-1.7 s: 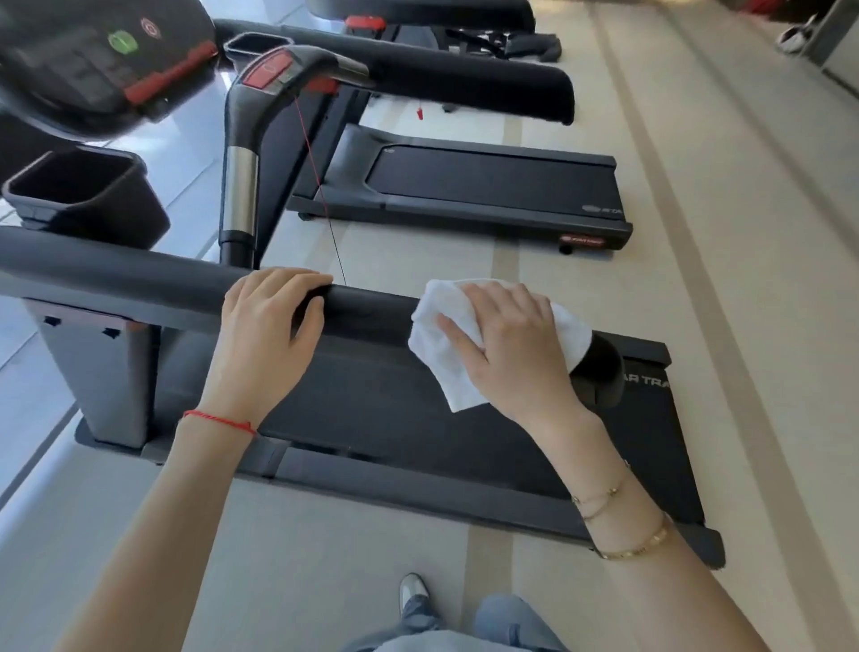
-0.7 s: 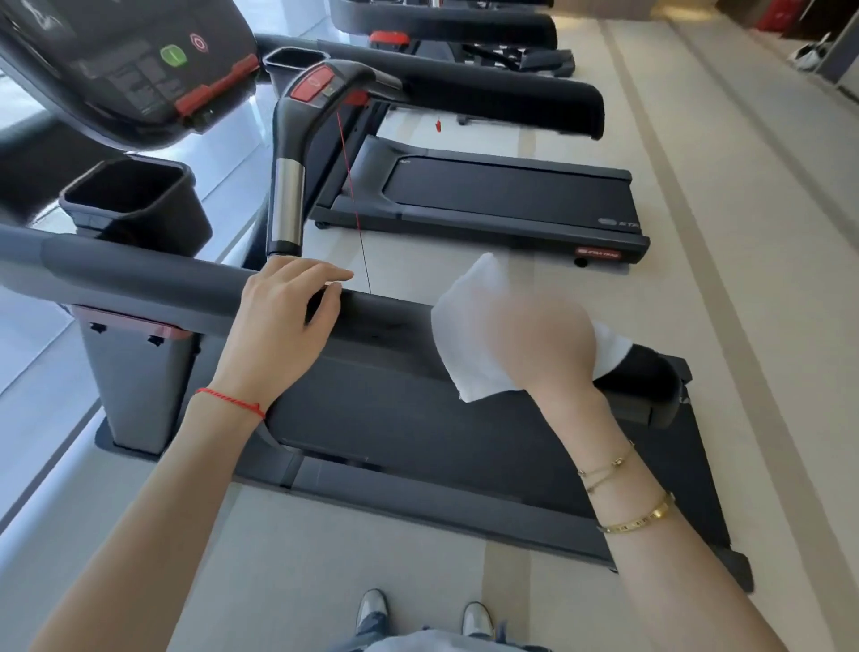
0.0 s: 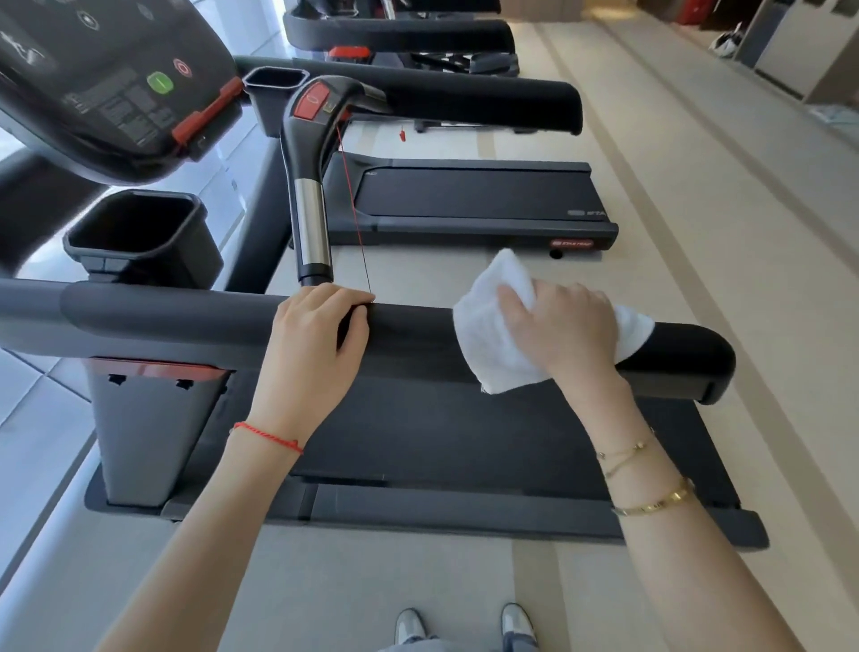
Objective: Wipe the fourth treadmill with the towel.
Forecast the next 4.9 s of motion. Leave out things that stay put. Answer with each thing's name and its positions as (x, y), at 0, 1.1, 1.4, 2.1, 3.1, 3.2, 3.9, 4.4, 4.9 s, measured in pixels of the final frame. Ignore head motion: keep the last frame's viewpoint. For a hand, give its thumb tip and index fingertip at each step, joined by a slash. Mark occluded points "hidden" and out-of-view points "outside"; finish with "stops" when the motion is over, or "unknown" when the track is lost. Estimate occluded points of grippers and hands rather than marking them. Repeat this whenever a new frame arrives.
white towel: (517, 325) (703, 341) (684, 343) (645, 337) (397, 327) (395, 326) (389, 323) (444, 337) (462, 330)
left hand: (354, 309)/(369, 300) (570, 305)/(560, 320) (564, 303)/(552, 328) (561, 306)/(562, 311) (236, 285)/(254, 301) (235, 284)/(256, 299) (225, 286)/(247, 309) (328, 290)/(338, 307) (395, 279)/(406, 285)
right hand: (513, 282)/(531, 320) (701, 307)/(686, 337) (672, 306)/(660, 345) (620, 356)/(623, 311) (373, 305)/(406, 297) (384, 291)/(414, 310) (371, 285)/(403, 317) (435, 306)/(459, 326) (442, 290)/(478, 328)

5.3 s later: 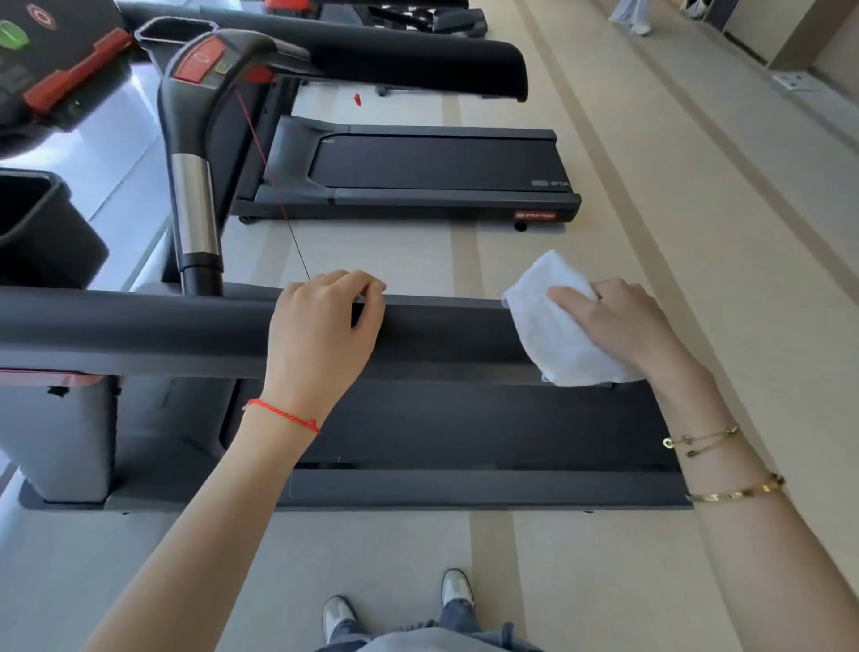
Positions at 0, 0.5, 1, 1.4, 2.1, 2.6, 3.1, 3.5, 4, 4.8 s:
white towel: (564, 329) (590, 341) (494, 333) (313, 322) (90, 301) outside (2, 299) (4, 162) (4, 179) (32, 187)
left hand: (372, 279)/(381, 290) (370, 287)/(385, 302) (367, 292)/(381, 302) (190, 317)/(198, 292) outside outside outside outside outside outside
right hand: (554, 288)/(578, 329) (610, 307)/(598, 330) (487, 306)/(506, 320) (265, 318)/(319, 298) (36, 304)/(90, 269) outside/(12, 280) outside/(41, 279) outside/(36, 134) outside/(2, 160) outside/(28, 162)

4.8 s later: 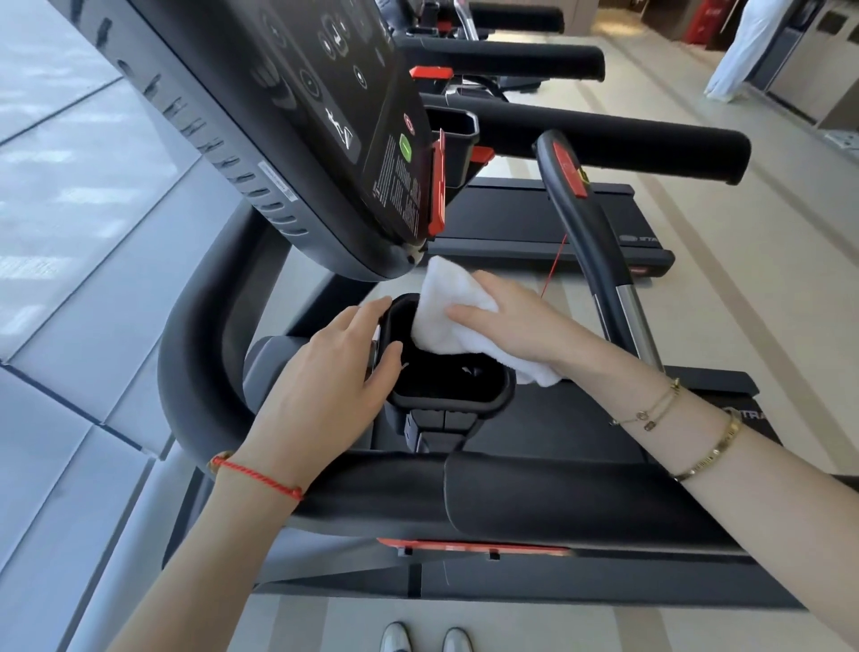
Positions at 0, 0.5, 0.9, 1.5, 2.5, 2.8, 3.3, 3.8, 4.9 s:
white towel: (459, 320) (488, 345) (492, 356) (490, 342) (457, 324) (440, 309) (445, 315) (492, 355) (449, 348)
left hand: (401, 342)/(395, 295) (401, 339)/(391, 289) (401, 339)/(390, 287) (293, 394)/(296, 440) (396, 330)/(389, 292) (391, 338)/(390, 289) (389, 339)/(392, 298) (392, 338)/(389, 300) (352, 341)/(385, 303)
right hand: (444, 302)/(442, 291) (471, 326)/(483, 328) (472, 345)/(510, 316) (466, 326)/(504, 301) (451, 328)/(441, 278) (427, 301)/(437, 303) (425, 311)/(430, 307) (457, 326)/(486, 334) (387, 382)/(397, 368)

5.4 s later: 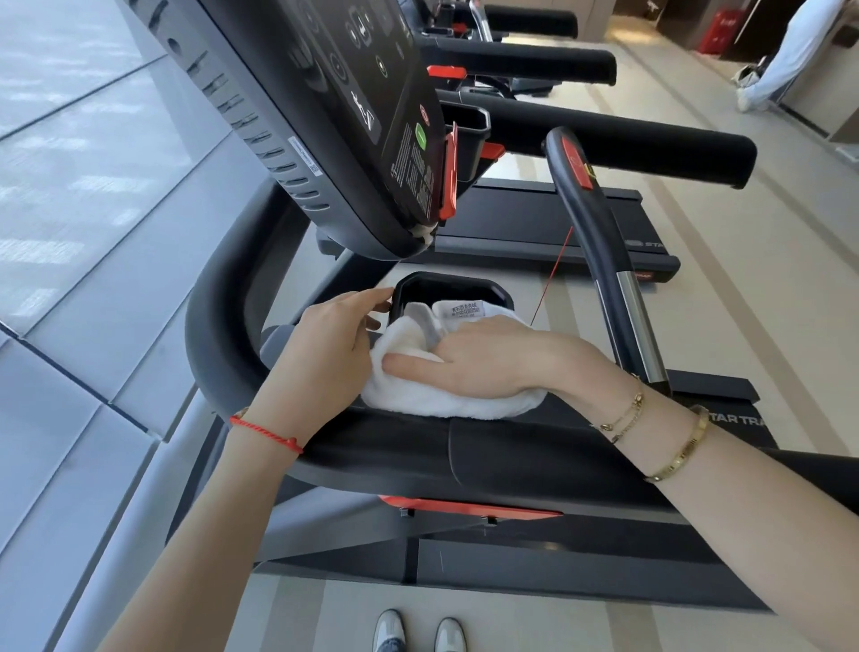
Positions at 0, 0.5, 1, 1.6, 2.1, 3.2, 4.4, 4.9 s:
white towel: (443, 360) (472, 349) (463, 343) (478, 326) (491, 327) (476, 332) (483, 352) (483, 323)
left hand: (345, 315)/(386, 279) (378, 311)/(394, 280) (390, 315)/(399, 280) stops
right hand: (385, 360)/(424, 356) (437, 370)/(467, 369) (463, 332)/(493, 280) (487, 290)/(530, 261) (503, 303)/(516, 259) (461, 313)/(490, 299) (469, 323)/(479, 328) (479, 277)/(481, 298)

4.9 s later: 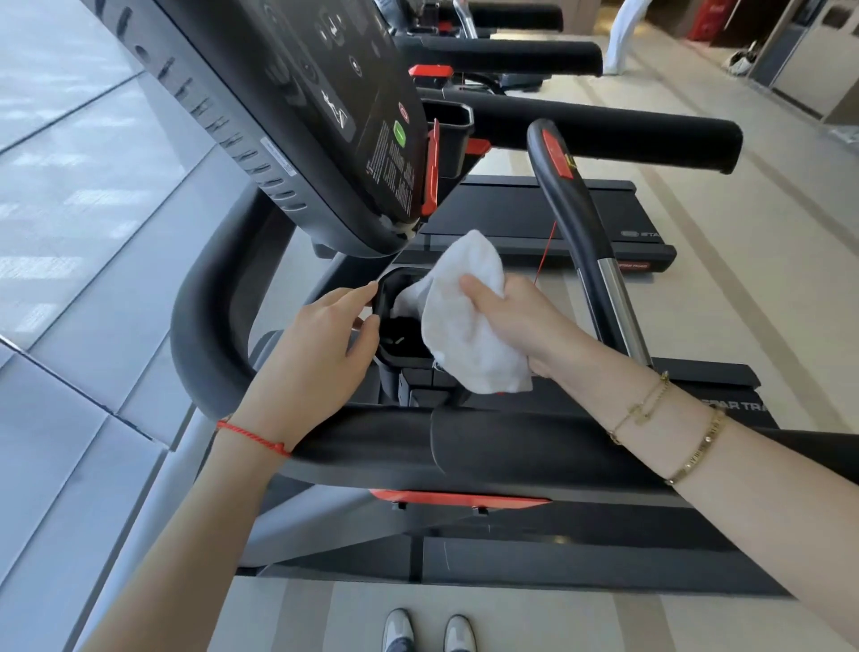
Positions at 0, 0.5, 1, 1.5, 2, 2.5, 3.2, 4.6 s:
white towel: (467, 316) (479, 284) (449, 314) (459, 325) (461, 335) (463, 332) (470, 318) (422, 326)
right hand: (460, 271)/(464, 292) (508, 243)/(521, 245) (412, 293)/(429, 293) (438, 307)/(450, 294) (449, 312)/(451, 318) (451, 314)/(450, 329) (463, 287)/(473, 275) (414, 339)/(429, 328)

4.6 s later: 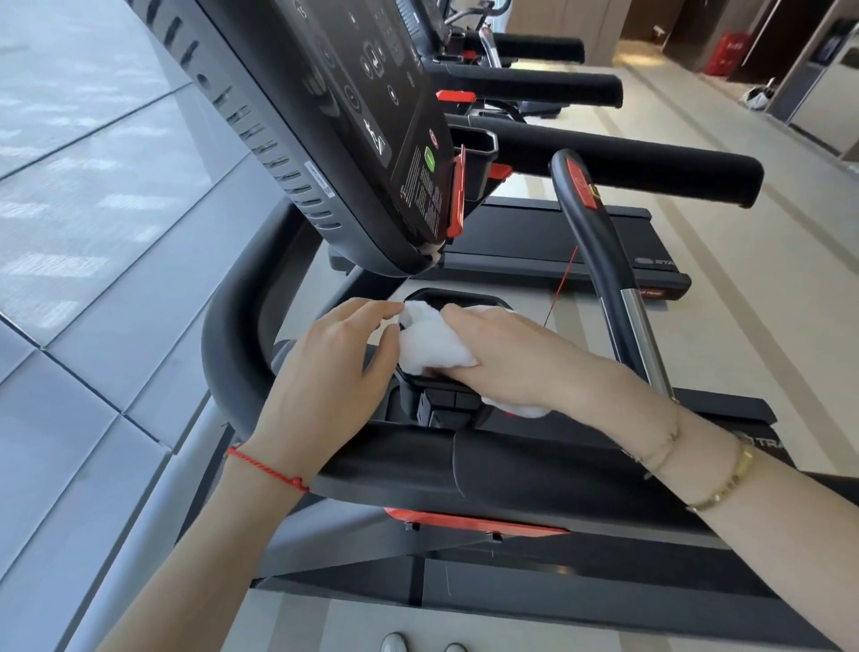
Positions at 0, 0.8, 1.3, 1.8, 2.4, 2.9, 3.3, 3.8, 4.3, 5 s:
white towel: (446, 347) (443, 352) (453, 348) (450, 360) (466, 326) (480, 339) (480, 340) (501, 387) (540, 451) (695, 476)
left hand: (390, 326)/(404, 307) (399, 342)/(411, 302) (388, 340)/(410, 308) (386, 346)/(411, 307) (396, 343)/(414, 306) (400, 342)/(416, 304) (398, 340)/(414, 303) (409, 383)/(429, 355) (403, 440)/(429, 427) (552, 468)/(574, 449)
right hand: (437, 360)/(452, 350) (422, 349)/(473, 383) (431, 350)/(432, 371) (417, 361)/(458, 377) (471, 342)/(474, 326) (468, 318)/(476, 279) (473, 309)/(475, 277) (503, 379)/(491, 357) (527, 489)/(521, 434) (712, 484)/(687, 466)

